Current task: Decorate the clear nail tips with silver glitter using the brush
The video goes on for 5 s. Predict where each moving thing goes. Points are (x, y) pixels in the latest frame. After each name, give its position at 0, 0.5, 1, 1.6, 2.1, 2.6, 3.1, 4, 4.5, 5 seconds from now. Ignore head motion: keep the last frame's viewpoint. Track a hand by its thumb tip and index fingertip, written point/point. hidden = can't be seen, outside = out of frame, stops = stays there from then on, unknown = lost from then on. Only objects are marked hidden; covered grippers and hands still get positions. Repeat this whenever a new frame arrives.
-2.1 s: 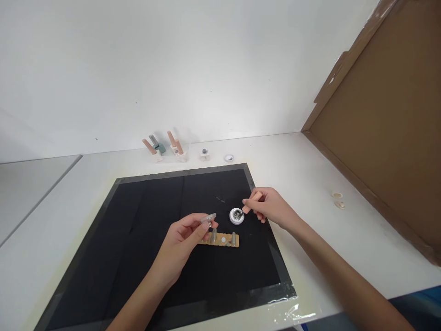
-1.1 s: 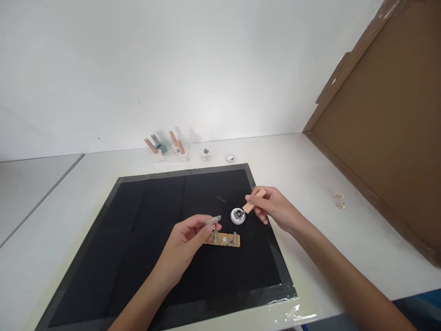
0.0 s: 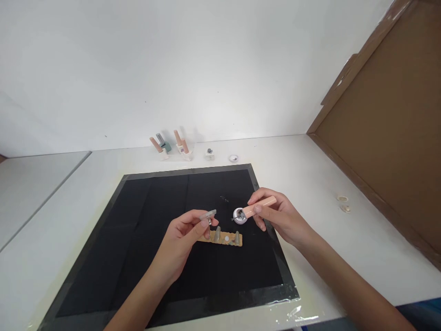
peach-handled nail polish brush: (258, 207) (243, 217) (239, 226) (229, 237) (229, 237) (228, 234) (228, 234) (223, 240) stops
nail tip on a metal stand: (209, 215) (212, 218) (214, 217) (214, 217) (212, 216) (209, 214) (204, 210) stops
left hand: (212, 218)/(215, 219) (216, 220)/(218, 222) (217, 219)/(220, 221) (217, 221)/(220, 223) (215, 219)/(218, 220) (212, 218)/(215, 219) (207, 214)/(210, 211) (204, 213)/(206, 211) stops
right hand: (252, 205)/(250, 207) (234, 219)/(236, 220) (231, 231)/(234, 233) (224, 243)/(217, 241) (224, 240)/(217, 238) (222, 237)/(216, 237) (221, 240)/(215, 236) (217, 245)/(212, 244) (218, 242)/(213, 244) (217, 241)/(214, 243)

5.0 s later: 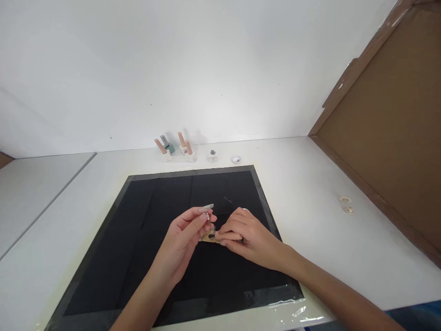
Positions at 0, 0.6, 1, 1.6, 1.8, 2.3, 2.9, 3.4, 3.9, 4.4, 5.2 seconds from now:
nail tip on a metal stand: (207, 209) (208, 210) (208, 210) (209, 210) (209, 209) (209, 209) (209, 210) (208, 210) (209, 212) (217, 220) (216, 218)
left hand: (210, 212)/(212, 211) (209, 214)/(213, 213) (210, 213)/(214, 213) (211, 214)/(214, 215) (211, 214)/(214, 213) (211, 214)/(215, 213) (211, 214)/(215, 214) (210, 214)/(213, 213) (210, 215)/(211, 215) (218, 221)/(222, 223) (217, 220)/(221, 221)

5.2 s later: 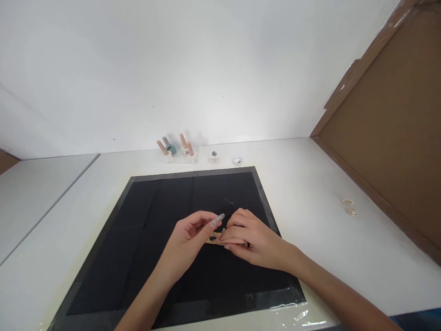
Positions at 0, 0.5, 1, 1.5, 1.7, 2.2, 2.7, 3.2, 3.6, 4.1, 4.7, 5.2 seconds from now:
peach-handled nail polish brush: (231, 241) (231, 242) (231, 243) (232, 248) (232, 249) (232, 242) (233, 242) (234, 242) (234, 241) (234, 241) (234, 238) (259, 201)
left hand: (219, 221)/(223, 222) (218, 223)/(222, 225) (219, 226)/(225, 227) (219, 225)/(225, 227) (219, 224)/(224, 227) (218, 225)/(223, 227) (217, 225)/(222, 227) (217, 225)/(221, 226) (217, 224)/(222, 227) (216, 226)/(220, 227) (216, 227)/(221, 229) (210, 218)/(215, 218)
right hand: (229, 242)/(222, 248) (227, 243)/(220, 247) (228, 245)/(220, 248) (228, 253)/(221, 255) (228, 252)/(221, 254) (228, 243)/(223, 247) (228, 243)/(223, 247) (230, 243)/(224, 247) (229, 242)/(225, 246) (229, 243)/(223, 245) (230, 239)/(224, 243) (252, 201)/(251, 203)

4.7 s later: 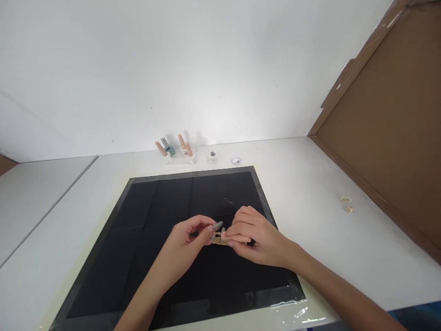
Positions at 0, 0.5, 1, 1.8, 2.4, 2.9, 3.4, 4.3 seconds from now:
peach-handled nail polish brush: (235, 237) (259, 200) (258, 207) (271, 229) (267, 222) (265, 230) (271, 227) (267, 215)
nail tip on a metal stand: (216, 226) (214, 218) (221, 224) (231, 235) (234, 239) (235, 238) stops
left hand: (217, 227)/(222, 229) (211, 218)/(215, 218) (220, 224)/(223, 225) (229, 235)/(228, 233) (232, 240)/(231, 239) (232, 240)/(233, 238) (230, 241)/(231, 238) (229, 237)/(231, 236)
right hand: (231, 239)/(226, 242) (253, 200)/(251, 203) (253, 207)/(255, 216) (268, 233)/(262, 233) (263, 223)/(260, 226) (261, 236)/(260, 239) (266, 234)/(266, 234) (264, 219)/(261, 214)

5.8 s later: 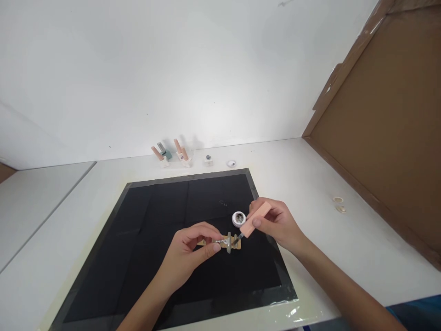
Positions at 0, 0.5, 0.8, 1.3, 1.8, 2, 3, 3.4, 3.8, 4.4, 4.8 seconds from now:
peach-handled nail polish brush: (254, 221) (251, 215) (247, 226) (249, 228) (251, 230) (248, 222) (251, 212) (242, 223) (247, 226) (247, 231) (247, 233)
nail tip on a metal stand: (228, 243) (230, 244) (231, 246) (231, 245) (230, 243) (231, 245) (220, 238) (215, 241) (215, 237) stops
right hand: (248, 221)/(252, 226) (245, 213)/(250, 223) (240, 229)/(247, 235) (241, 231)/(250, 237) (244, 229)/(253, 238) (241, 222)/(248, 232) (250, 207)/(244, 212) (242, 228)/(235, 222) (246, 232)/(238, 226) (247, 237)/(240, 240) (251, 234)/(243, 250)

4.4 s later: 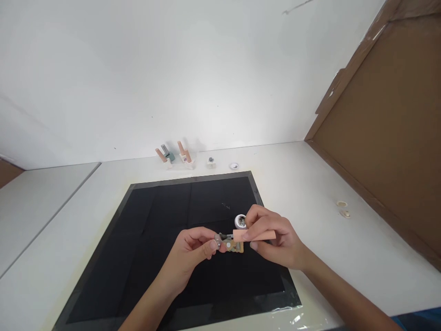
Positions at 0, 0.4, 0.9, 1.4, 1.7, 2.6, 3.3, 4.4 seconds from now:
peach-handled nail polish brush: (252, 235) (251, 237) (251, 236) (256, 226) (249, 230) (250, 228) (248, 230) (250, 235)
nail tip on a metal stand: (218, 240) (219, 239) (219, 239) (222, 238) (221, 240) (228, 246) (230, 251) (222, 241)
right hand: (251, 242)/(244, 245) (255, 239)/(247, 255) (253, 238)/(248, 261) (256, 234)/(251, 226) (248, 235)/(243, 229) (245, 223)/(249, 234) (243, 221)/(251, 236) (251, 244)/(242, 234)

